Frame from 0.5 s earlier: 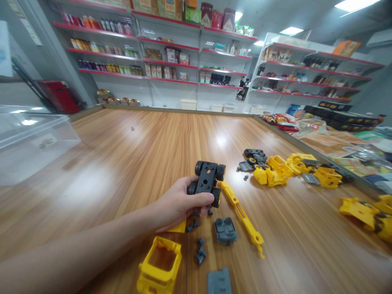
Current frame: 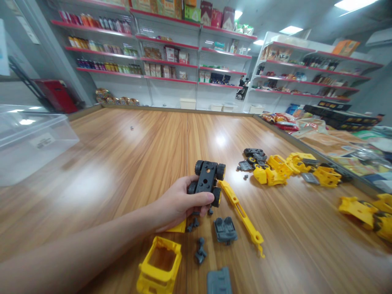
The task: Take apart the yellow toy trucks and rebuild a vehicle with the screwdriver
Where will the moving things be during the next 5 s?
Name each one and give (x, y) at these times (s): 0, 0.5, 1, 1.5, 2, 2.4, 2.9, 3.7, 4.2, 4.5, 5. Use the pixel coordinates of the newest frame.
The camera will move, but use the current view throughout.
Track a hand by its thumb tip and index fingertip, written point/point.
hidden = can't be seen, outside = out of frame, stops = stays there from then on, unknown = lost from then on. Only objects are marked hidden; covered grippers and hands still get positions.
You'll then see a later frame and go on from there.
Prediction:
black wheeled toy chassis: (207, 182) (212, 182) (211, 179) (206, 178) (210, 181) (210, 181) (210, 179) (180, 166) (177, 160) stops
black screwdriver: hidden (277, 218) (235, 193) (232, 193) (242, 201) (240, 204) (243, 202) (203, 182) (184, 238) (214, 179) (228, 169)
yellow truck cab: (160, 265) (160, 265) (160, 265) (160, 265) (160, 265) (160, 265) (160, 265) (160, 265) (165, 250) (190, 197) (194, 168)
left hand: (215, 196)/(212, 190) (210, 195)/(219, 190) (206, 191)/(215, 189) (198, 182)/(211, 185) (203, 187)/(215, 188) (205, 187)/(213, 191) (205, 184)/(213, 186) (174, 161)/(171, 175) (170, 161)/(172, 159) (186, 193)/(199, 181) (185, 167)/(187, 168)

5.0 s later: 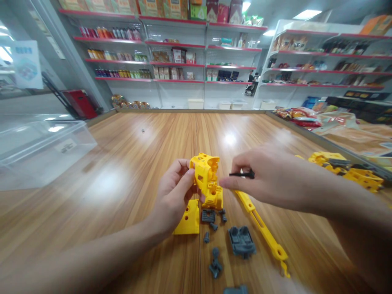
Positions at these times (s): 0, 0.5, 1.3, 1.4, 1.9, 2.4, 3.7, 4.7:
black screwdriver: (243, 174) (237, 173) (229, 171) (228, 169) (233, 156) (232, 152) (235, 142) (212, 197)
yellow truck cab: (205, 172) (205, 173) (204, 171) (203, 172) (203, 170) (203, 167) (220, 162) (193, 172)
gray seat insert: (241, 241) (233, 229) (218, 172) (216, 171) (211, 168) (211, 161) (222, 161) hidden
left hand: (196, 172)/(198, 173) (200, 172)/(204, 169) (208, 179)/(204, 173) (208, 179)/(205, 173) (208, 180)/(204, 174) (207, 177)/(205, 172) (207, 180)/(198, 161) (204, 177)/(199, 171)
right hand: (224, 187)/(241, 188) (239, 242)/(240, 221) (223, 182)/(219, 166) (220, 180)/(217, 165) (218, 166)/(208, 158) (216, 164)/(222, 159) (220, 152)/(229, 159) (212, 215)/(216, 208)

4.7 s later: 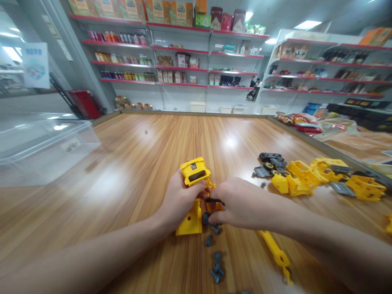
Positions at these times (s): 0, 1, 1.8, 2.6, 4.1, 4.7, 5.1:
black screwdriver: (215, 200) (235, 166) (229, 166) (229, 217) (234, 163) (237, 178) (236, 179)
yellow truck cab: (196, 174) (199, 169) (207, 179) (209, 181) (213, 188) stops
small gray grille plate: (208, 218) (218, 181) (210, 176) (210, 177) (215, 183) stops
gray plastic screw: hidden (235, 221) (235, 221) hidden (217, 181) stops
left hand: (207, 180)/(202, 173) (209, 176)/(204, 170) (217, 186)/(213, 181) (210, 180)/(211, 183) (215, 183)/(215, 188) (215, 182)/(215, 186) (215, 181)/(214, 184)
right hand: (215, 218)/(218, 211) (225, 183)/(225, 191) (215, 174)/(226, 183) (237, 227)/(239, 224) (220, 168)/(222, 172) (231, 181)/(233, 186) (231, 182)/(229, 187)

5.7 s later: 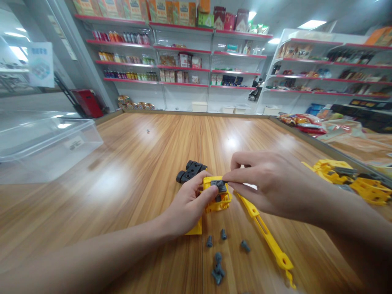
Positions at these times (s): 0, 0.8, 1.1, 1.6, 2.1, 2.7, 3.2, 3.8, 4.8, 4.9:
black screwdriver: (230, 181) (225, 166) (223, 163) (221, 164) (223, 165) (223, 164) (224, 165) (222, 165) hidden hidden
yellow truck cab: (217, 191) (216, 192) (217, 193) (215, 192) (215, 192) (215, 193) (215, 193) (214, 192) (208, 166) (211, 163)
left hand: (220, 185)/(219, 189) (218, 183)/(218, 188) (219, 185)/(219, 189) (216, 183)/(216, 187) (216, 183)/(216, 187) (215, 184)/(216, 187) (215, 184)/(216, 188) (215, 183)/(216, 187) (200, 156)/(207, 166) (195, 154)/(200, 160)
right hand: (236, 183)/(233, 188) (232, 168)/(209, 151) (227, 166)/(209, 147) (223, 168)/(211, 152) (222, 169)/(211, 152) (223, 170)/(211, 150) (222, 171)/(212, 155) (217, 172)/(213, 158) (212, 177)/(213, 157) (214, 175)/(216, 157)

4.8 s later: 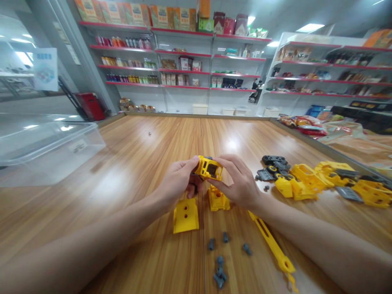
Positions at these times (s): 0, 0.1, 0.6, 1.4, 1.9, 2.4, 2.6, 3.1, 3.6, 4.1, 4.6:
black screwdriver: hidden hidden hidden (262, 269) (264, 269) (265, 269) (266, 270) (273, 274) (265, 270) (262, 247) (253, 249)
yellow truck cab: (209, 168) (212, 165) (210, 176) (194, 220) (195, 240) (203, 274) (203, 272) (211, 289) (209, 293) (191, 240) (193, 243)
gray seat insert: (211, 170) (215, 166) (212, 174) (206, 205) (201, 236) hidden hidden hidden hidden hidden (193, 244)
small gray grille plate: hidden hidden hidden (178, 224) (182, 245) (191, 276) (191, 275) (194, 288) (192, 289) hidden hidden
gray cab roof: hidden hidden hidden outside outside (228, 269) (228, 267) (227, 266) (223, 279) (197, 220) (211, 224)
left hand: (202, 158)/(208, 169) (196, 157)/(201, 163) (195, 168)/(201, 165) (209, 231)/(204, 193) (206, 254)/(203, 222) outside/(222, 243) outside/(222, 239) outside/(229, 239) outside/(230, 271) (192, 227)/(199, 226) (191, 231)/(210, 230)
right hand: (214, 179)/(214, 160) (215, 177)/(217, 160) (219, 183)/(210, 167) outside/(239, 259) outside outside/(225, 250) outside/(224, 246) (238, 291)/(225, 260) outside/(223, 268) (241, 248)/(234, 242) (245, 249)/(243, 253)

